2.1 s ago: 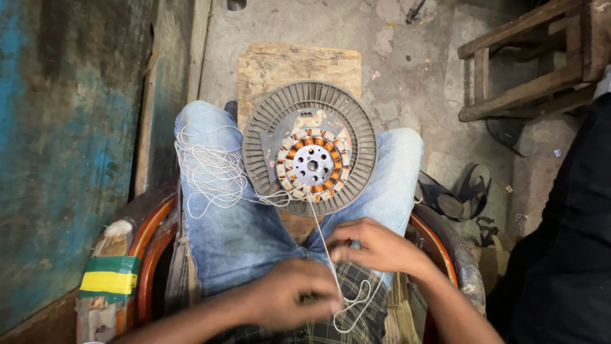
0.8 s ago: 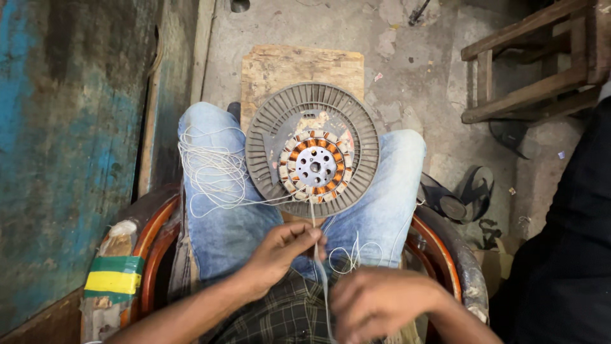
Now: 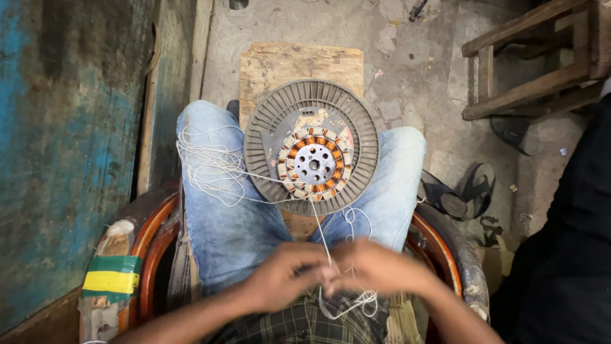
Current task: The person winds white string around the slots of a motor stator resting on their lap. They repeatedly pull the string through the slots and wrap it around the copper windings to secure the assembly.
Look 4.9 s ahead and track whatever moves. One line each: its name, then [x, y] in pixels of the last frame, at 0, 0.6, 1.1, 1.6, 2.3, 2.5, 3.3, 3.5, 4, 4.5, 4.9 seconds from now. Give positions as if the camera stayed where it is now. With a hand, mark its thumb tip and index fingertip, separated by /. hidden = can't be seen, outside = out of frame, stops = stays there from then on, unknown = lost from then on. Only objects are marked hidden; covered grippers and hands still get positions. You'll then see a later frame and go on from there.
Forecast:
white string: [327, 256] [320, 259] [348, 266] [331, 267] [349, 266] [353, 271] [355, 278] [355, 251] [359, 283] [358, 274] [359, 254]
left hand: [329, 273]/[330, 277] [304, 224]/[325, 236] [339, 293]/[342, 288] [338, 333]/[334, 326] [334, 306]/[331, 304] [341, 319]/[339, 305] [337, 336]/[341, 331] [323, 248]/[339, 240] [340, 312]/[342, 305] [336, 335]/[338, 331] [301, 217]/[320, 234]
right hand: [336, 288]/[337, 285] outside/[368, 338] [330, 233]/[321, 232] [336, 217]/[323, 220] [331, 230]/[318, 227] [329, 232]/[320, 226] [327, 242]/[319, 240] outside/[374, 336] [328, 250]/[319, 252] [327, 225]/[315, 224] [345, 337]/[341, 333]

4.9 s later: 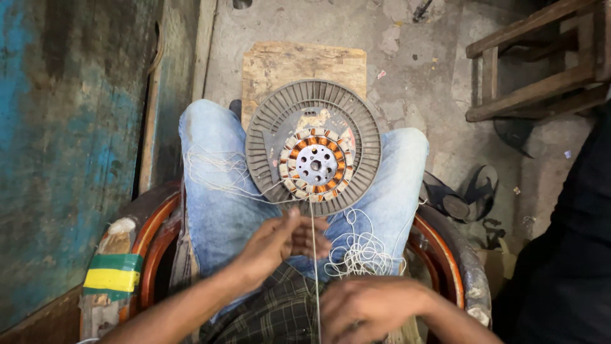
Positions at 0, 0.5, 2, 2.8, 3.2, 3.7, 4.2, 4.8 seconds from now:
white string: [358, 254] [354, 236] [359, 288] [357, 277] [361, 285] [354, 251] [353, 273] [353, 249]
left hand: [301, 216]/[320, 234] [332, 276]/[341, 261] [339, 300]/[336, 295] [325, 262]/[330, 254] [329, 288]/[331, 291] [309, 232]/[325, 234] [329, 315]/[325, 310] [297, 215]/[302, 237]
right hand: [343, 338]/[340, 334] [344, 289]/[332, 295] [321, 247]/[310, 248] [335, 241]/[322, 239] [318, 257]/[308, 254] outside/[351, 339] [350, 203]/[323, 207] outside

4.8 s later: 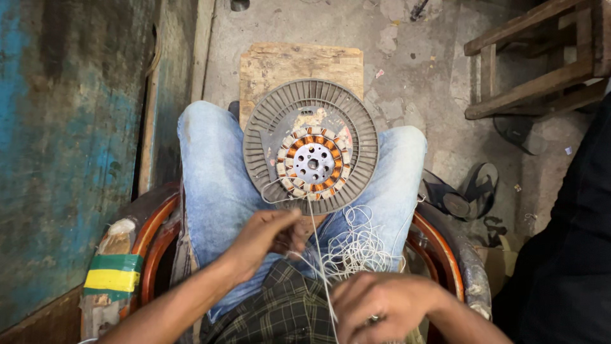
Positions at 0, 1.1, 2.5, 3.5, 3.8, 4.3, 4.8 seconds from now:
white string: [353, 250] [361, 287] [364, 237] [365, 236] [367, 238] [351, 277] [351, 273]
left hand: [298, 216]/[303, 239] [321, 299]/[321, 282] [295, 206]/[311, 183] [287, 203]/[299, 180] [302, 244]/[312, 224] [306, 241]/[305, 230] [295, 232]/[290, 224]
right hand: outside [329, 268]/[326, 262] [311, 279]/[314, 271] [323, 256]/[324, 267] [312, 287]/[315, 281] [329, 228]/[321, 231] [334, 228]/[337, 221]

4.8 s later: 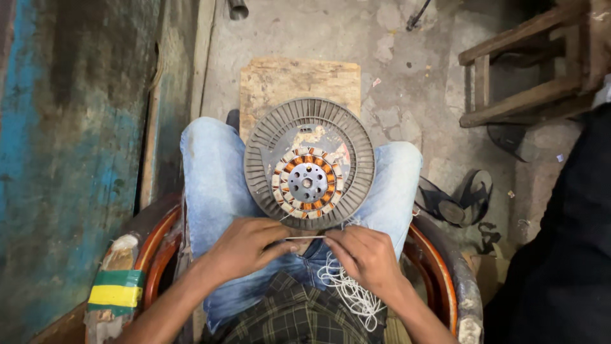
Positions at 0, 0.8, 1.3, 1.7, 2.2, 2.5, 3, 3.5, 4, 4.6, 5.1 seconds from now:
white string: [347, 285] [350, 293] [351, 285] [349, 292] [354, 247] [352, 293] [350, 316] [351, 293] [349, 309] [351, 309] [350, 314]
left hand: [293, 245]/[287, 236] [286, 238]/[290, 219] [252, 223]/[260, 224] [210, 216]/[213, 232] [294, 285]/[293, 250] [225, 208]/[240, 218] [301, 293]/[306, 252] [261, 239]/[274, 232] [248, 231]/[255, 236] [294, 272]/[301, 257] [304, 292]/[306, 264]
right hand: [330, 241]/[333, 234] [325, 251]/[323, 241] [351, 217]/[349, 215] [372, 236]/[372, 233] [303, 283]/[302, 273] [355, 230]/[355, 222] [310, 281]/[310, 269] [392, 202]/[393, 192] [316, 266]/[312, 260] [319, 275]/[319, 270] [313, 278]/[312, 267]

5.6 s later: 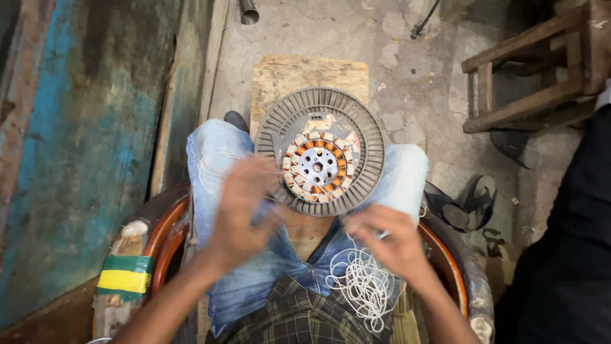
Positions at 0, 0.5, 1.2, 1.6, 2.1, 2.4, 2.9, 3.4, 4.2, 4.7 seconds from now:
white string: [363, 279] [363, 271] [364, 290] [363, 279] [363, 276] [365, 283] [365, 274] [284, 163] [362, 274] [283, 158]
left hand: [287, 212]/[280, 173] [201, 138]/[216, 157] [305, 230]/[312, 198] [193, 130]/[200, 126] [235, 166]/[249, 171] [310, 234]/[299, 187] [212, 138]/[199, 127] [195, 136]/[206, 138] [282, 191]/[259, 152] [211, 133]/[196, 118]
right hand: [349, 229]/[347, 219] [370, 189]/[367, 184] [327, 234]/[327, 223] [387, 178]/[388, 171] [372, 191]/[372, 181] [331, 233]/[328, 224] [368, 191]/[369, 182] [370, 197]/[368, 189] [350, 214]/[345, 207] [362, 193]/[357, 190]

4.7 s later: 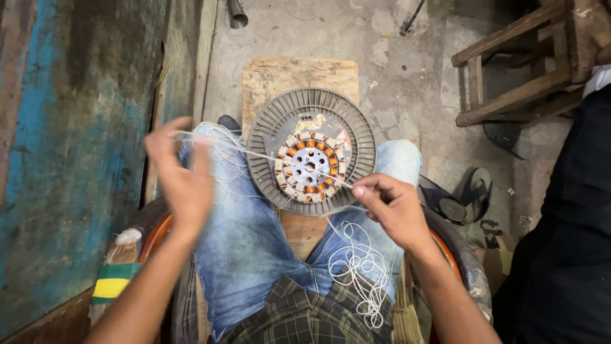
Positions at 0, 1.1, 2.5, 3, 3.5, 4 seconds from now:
white string: [277, 160] [304, 201] [268, 168] [288, 186] [305, 219] [314, 235]
left hand: [204, 137]/[188, 122] [270, 194]/[282, 191] [202, 142]/[201, 140] [256, 180]/[262, 174] [303, 220]/[302, 218] [315, 246]/[315, 225]
right hand: [357, 191]/[352, 189] [341, 222]/[335, 223] [344, 199]/[342, 190] [333, 212]/[330, 203] [331, 230]/[327, 221] [323, 239]/[322, 230]

